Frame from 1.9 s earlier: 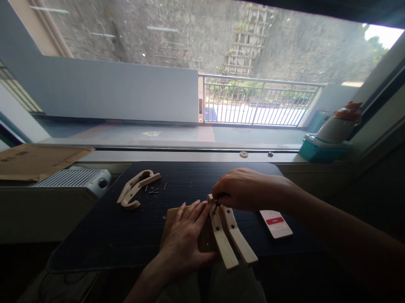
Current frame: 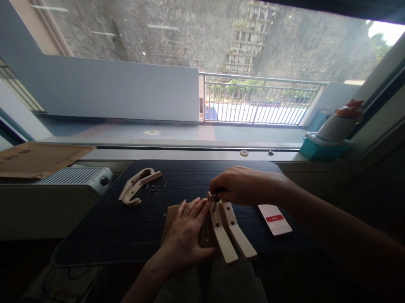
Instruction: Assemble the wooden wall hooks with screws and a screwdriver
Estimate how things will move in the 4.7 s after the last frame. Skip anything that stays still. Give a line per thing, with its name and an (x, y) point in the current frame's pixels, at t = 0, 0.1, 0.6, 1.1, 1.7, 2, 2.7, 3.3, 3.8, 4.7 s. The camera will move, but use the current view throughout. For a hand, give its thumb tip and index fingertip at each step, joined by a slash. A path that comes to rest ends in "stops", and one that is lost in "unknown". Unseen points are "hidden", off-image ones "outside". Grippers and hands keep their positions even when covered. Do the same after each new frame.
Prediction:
black-handled screwdriver: (217, 196) (217, 195) (219, 193) (217, 191) (217, 193) (217, 191) (218, 188) (219, 191) (218, 190) (232, 190)
right hand: (220, 197)/(216, 200) (219, 196)/(217, 200) (223, 195)/(221, 198) (217, 192)/(216, 195) (220, 194)/(218, 198) (216, 193)/(218, 194) (220, 194)/(217, 194) (220, 195)/(215, 198) (218, 193)/(217, 194) (229, 193)/(226, 195)

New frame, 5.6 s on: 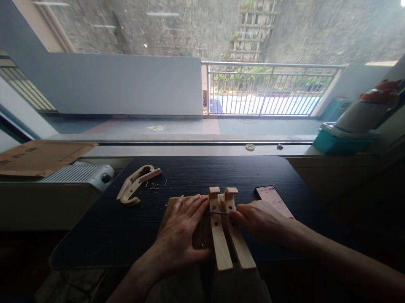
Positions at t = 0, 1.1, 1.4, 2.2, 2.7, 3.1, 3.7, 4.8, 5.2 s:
black-handled screwdriver: (230, 215) (232, 208) (232, 207) (235, 211) (232, 210) (243, 203) (246, 215) (249, 193) (248, 193)
right hand: (232, 212)/(242, 225) (233, 207)/(252, 218) (235, 207)/(246, 212) (238, 210)/(248, 221) (237, 213)/(248, 219) (249, 205)/(252, 209) (255, 216)/(252, 209) (246, 193)/(243, 198) (245, 192)/(242, 195)

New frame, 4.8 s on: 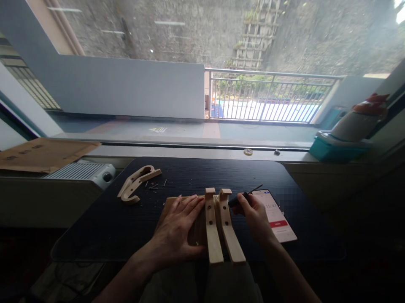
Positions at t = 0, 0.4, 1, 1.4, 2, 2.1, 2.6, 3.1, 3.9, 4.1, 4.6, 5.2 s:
black-handled screwdriver: (244, 195) (243, 195) (244, 191) (228, 191) (214, 196) (214, 196) (210, 195) (209, 192) (208, 194) (209, 192) stops
right hand: (241, 194)/(238, 199) (240, 193)/(237, 197) (246, 200)/(238, 194) (231, 196)/(226, 194) (214, 198)/(215, 205) (214, 199)/(215, 205) (214, 199)/(208, 203) (212, 197)/(208, 200) (211, 200)/(205, 202) (210, 199)/(207, 200) (213, 197)/(206, 198) (213, 197)/(210, 196)

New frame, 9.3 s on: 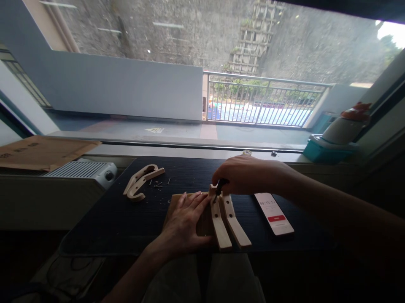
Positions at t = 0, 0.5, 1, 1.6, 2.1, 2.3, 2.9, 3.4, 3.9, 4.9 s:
black-handled screwdriver: (220, 187) (217, 187) (219, 187) (219, 187) (218, 186) (219, 188) (220, 187) (220, 189) (215, 191) (212, 197)
wooden board with two hooks attached: (207, 216) (206, 216) (206, 217) (206, 216) (206, 217) (206, 217) (206, 217) (206, 217) (203, 224) (207, 230)
left hand: (213, 239)/(212, 197) (213, 239)/(212, 197) (214, 239)/(216, 210) (216, 241)/(223, 215) (215, 238)/(223, 215) (215, 239)/(223, 216) (217, 238)/(223, 216) (208, 240)/(217, 216) (205, 209)/(196, 203) (197, 201)/(202, 190)
right hand: (225, 191)/(215, 191) (221, 187)/(219, 192) (226, 186)/(216, 188) (226, 187)/(216, 189) (223, 186)/(223, 190) (223, 190)/(215, 190) (225, 187)/(221, 190) (226, 189)/(221, 193) (223, 188)/(219, 193) (220, 197)/(213, 202)

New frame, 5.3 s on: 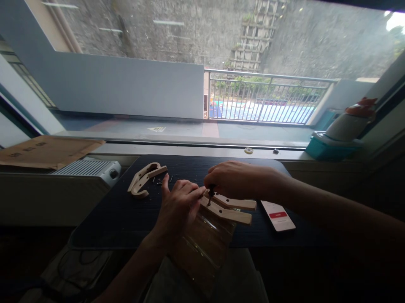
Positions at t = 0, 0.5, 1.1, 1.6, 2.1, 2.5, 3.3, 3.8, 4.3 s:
wooden board with two hooks attached: (209, 225) (210, 225) (210, 224) (210, 225) (210, 224) (210, 224) (210, 224) (209, 223) (195, 220)
left hand: (197, 198)/(207, 193) (197, 199)/(206, 194) (197, 198)/(206, 191) (197, 198)/(207, 191) (197, 198)/(207, 190) (196, 198)/(207, 191) (198, 199)/(206, 191) (233, 243)/(232, 225) (191, 242)/(210, 224)
right hand: (220, 190)/(218, 197) (222, 191)/(217, 197) (221, 190)/(214, 194) (218, 188)/(221, 192) (221, 191)/(216, 195) (218, 189)/(216, 193) (217, 184)/(218, 188) (222, 187)/(211, 191) (216, 189)/(219, 194)

